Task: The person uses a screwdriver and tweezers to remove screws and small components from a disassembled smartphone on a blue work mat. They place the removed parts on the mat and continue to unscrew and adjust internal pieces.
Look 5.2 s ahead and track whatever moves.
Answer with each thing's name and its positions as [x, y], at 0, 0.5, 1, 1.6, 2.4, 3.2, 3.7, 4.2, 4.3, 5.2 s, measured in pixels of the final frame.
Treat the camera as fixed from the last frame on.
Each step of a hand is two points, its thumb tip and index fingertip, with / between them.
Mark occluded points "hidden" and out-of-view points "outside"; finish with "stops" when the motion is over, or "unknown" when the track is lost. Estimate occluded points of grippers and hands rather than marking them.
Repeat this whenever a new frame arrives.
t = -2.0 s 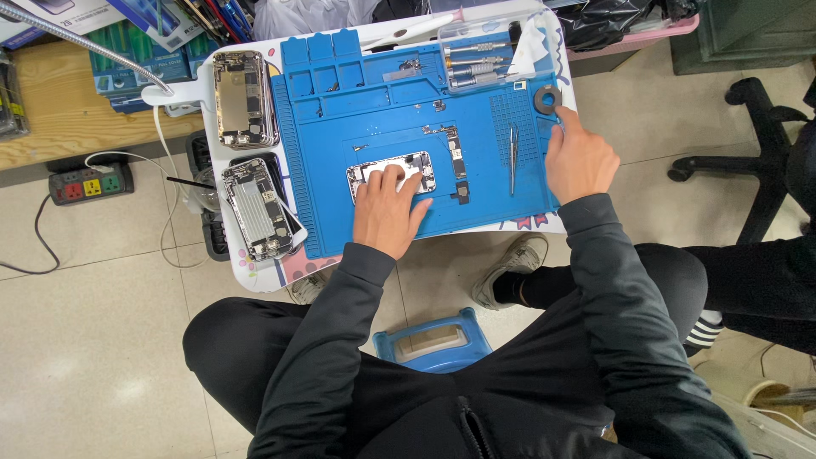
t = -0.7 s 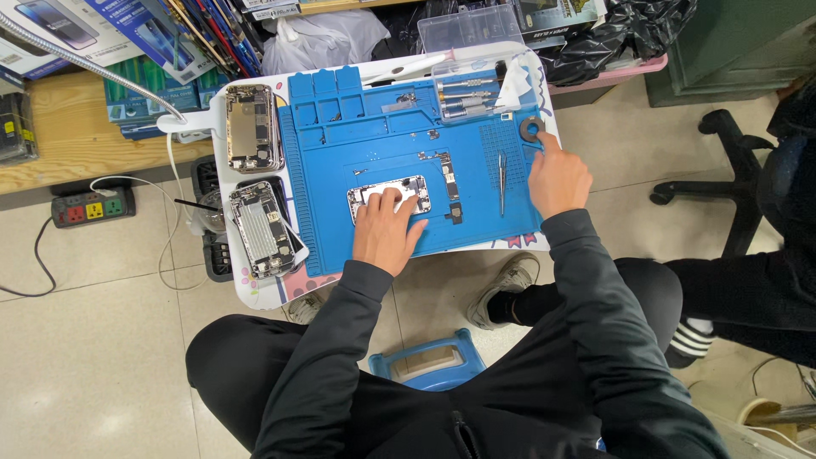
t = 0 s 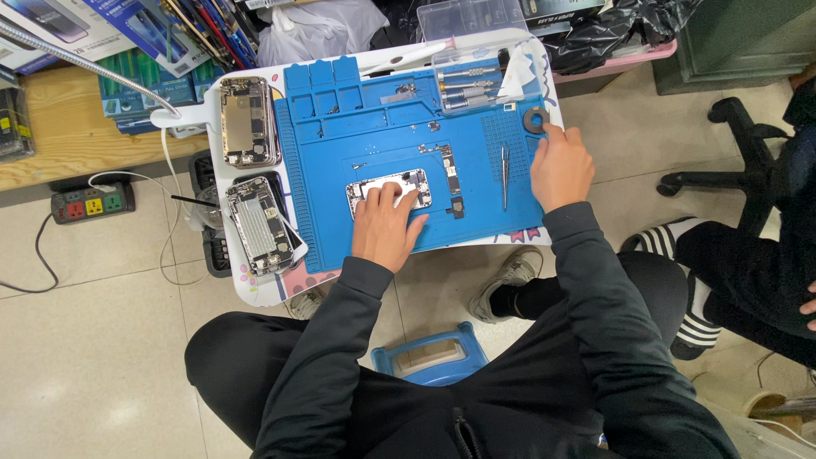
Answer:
blue precision screwdriver: hidden hidden [523, 164] [446, 199] [474, 174] [446, 155] [442, 160] [436, 170] [436, 171] hidden
left hand: [426, 213]/[412, 197] [425, 213]/[412, 195] [419, 201]/[413, 190] [417, 191]/[416, 184] [383, 184]/[390, 212] [412, 200]/[407, 185] [416, 204]/[411, 189] stops
right hand: [546, 142]/[547, 130] [539, 142]/[540, 129] [509, 152]/[514, 146] [428, 199]/[431, 192] [456, 165]/[458, 163] [432, 151]/[441, 154] [435, 157]/[438, 153] [430, 166]/[434, 164] [428, 168]/[433, 166] [421, 161]/[420, 154]

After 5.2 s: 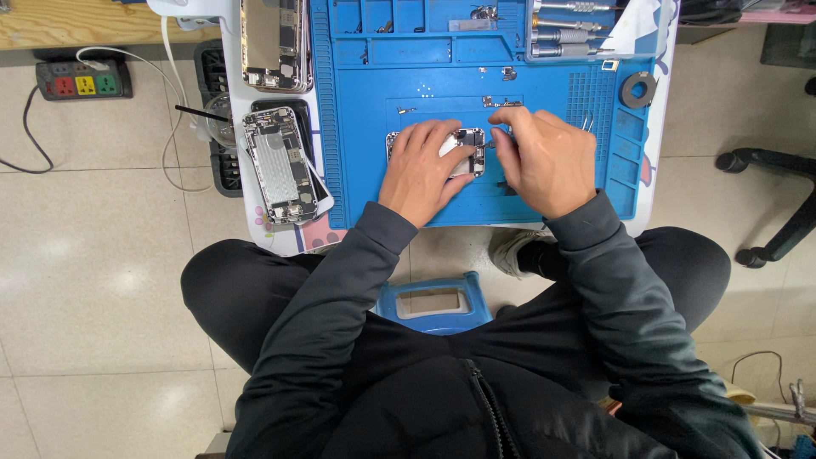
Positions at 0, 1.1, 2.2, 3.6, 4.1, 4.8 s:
right hand: [497, 130]/[498, 120] [497, 131]/[494, 122] [491, 141]/[484, 126] [497, 147]/[493, 131] [497, 152]/[494, 134] [491, 153]/[493, 131]

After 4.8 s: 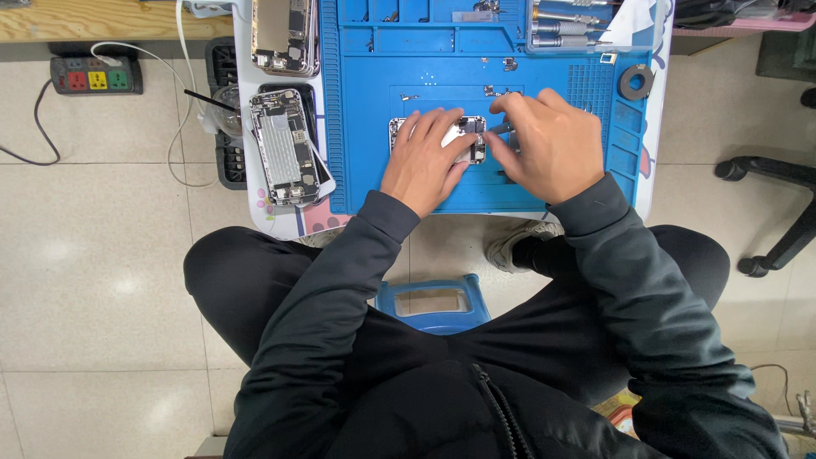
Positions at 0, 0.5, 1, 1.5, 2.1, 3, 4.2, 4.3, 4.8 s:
blue precision screwdriver: [501, 129] [501, 130] [501, 129] [502, 130] [502, 130] [548, 125] [651, 102] [647, 107] [633, 119]
left hand: [465, 163]/[472, 141] [466, 162]/[472, 140] [465, 163]/[472, 141] [466, 162]/[473, 140] [466, 163]/[472, 140] [480, 143]/[486, 134] stops
right hand: [493, 134]/[495, 111] [497, 133]/[493, 117] [497, 133]/[491, 116] [495, 132]/[492, 113] [499, 134]/[490, 111] [530, 115]/[543, 102] [648, 105]/[662, 96] [643, 116]/[655, 105] [628, 122]/[642, 114]

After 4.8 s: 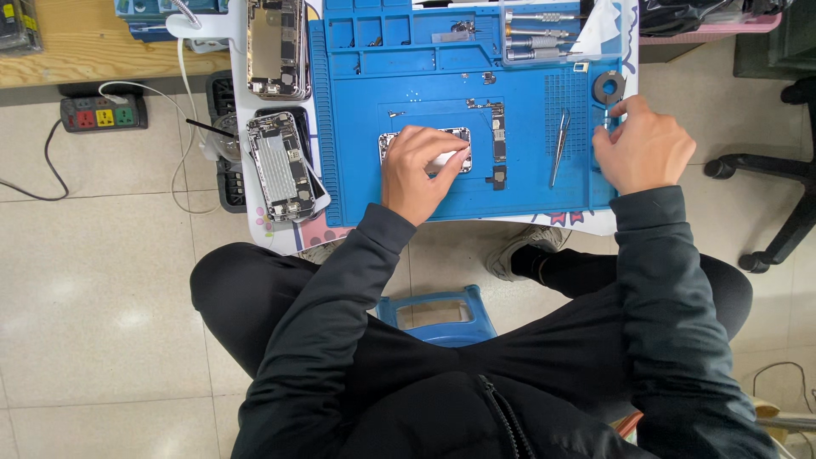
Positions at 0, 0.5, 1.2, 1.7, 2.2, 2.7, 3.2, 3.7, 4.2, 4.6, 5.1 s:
metal tweezers: [560, 149] [559, 154] [561, 145] [578, 132] [546, 158] [534, 169] [533, 171] [532, 168] [508, 195] [500, 194] [499, 194]
left hand: [465, 151]/[466, 147] [465, 151]/[471, 149] [470, 155]/[476, 154] [473, 160]/[474, 161] [465, 163]/[471, 160] [463, 162]/[473, 162] [468, 166]/[473, 165] [468, 171]/[472, 155] [444, 177]/[449, 160] stops
right hand: [604, 126]/[616, 118] [567, 131]/[563, 116] [585, 121]/[566, 115] [570, 107]/[560, 101] [503, 156]/[505, 152] [489, 165]/[490, 166] [489, 170]/[488, 169] [492, 165]/[492, 166] [483, 193]/[480, 186] stops

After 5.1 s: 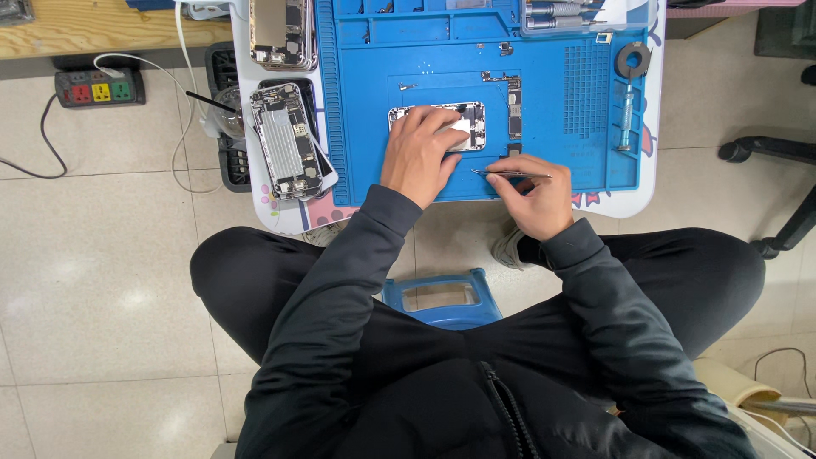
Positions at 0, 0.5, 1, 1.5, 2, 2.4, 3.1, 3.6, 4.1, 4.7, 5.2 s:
blue precision screwdriver: [627, 112] [627, 112] [627, 112] [627, 112] [627, 112] [629, 106] [578, 91] [527, 105] [517, 109] [507, 113] [506, 113]
metal tweezers: [514, 173] [514, 174] [578, 136] [565, 127] [560, 88] stops
right hand: [495, 171]/[488, 164] [495, 172]/[488, 165] [550, 130]/[553, 122] [551, 131]/[559, 102] [573, 121]/[587, 99] [619, 115]/[633, 118] [567, 96]/[578, 95] [514, 107]/[519, 109] [502, 110]/[510, 114] [497, 117]/[504, 120] [496, 116]/[501, 114]

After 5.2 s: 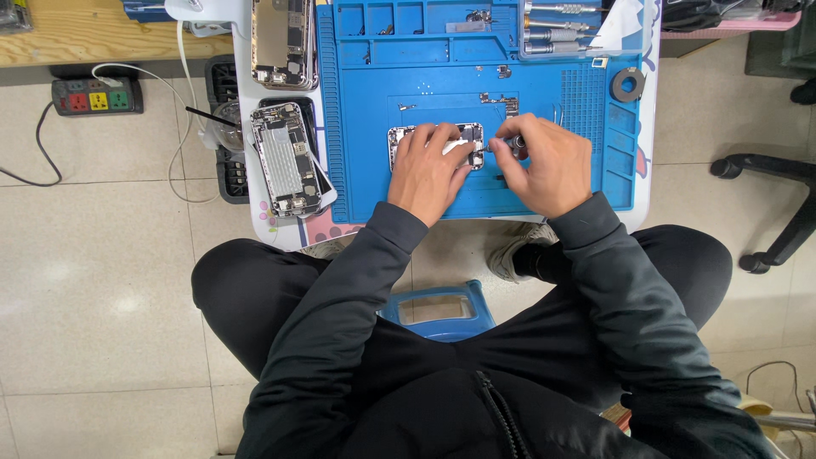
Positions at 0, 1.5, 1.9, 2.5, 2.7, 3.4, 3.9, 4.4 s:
right hand: [496, 139]/[501, 137] [489, 132]/[487, 123] [494, 134]/[488, 123] [492, 137]/[489, 126] [489, 139]/[486, 125] [491, 142]/[491, 126] stops

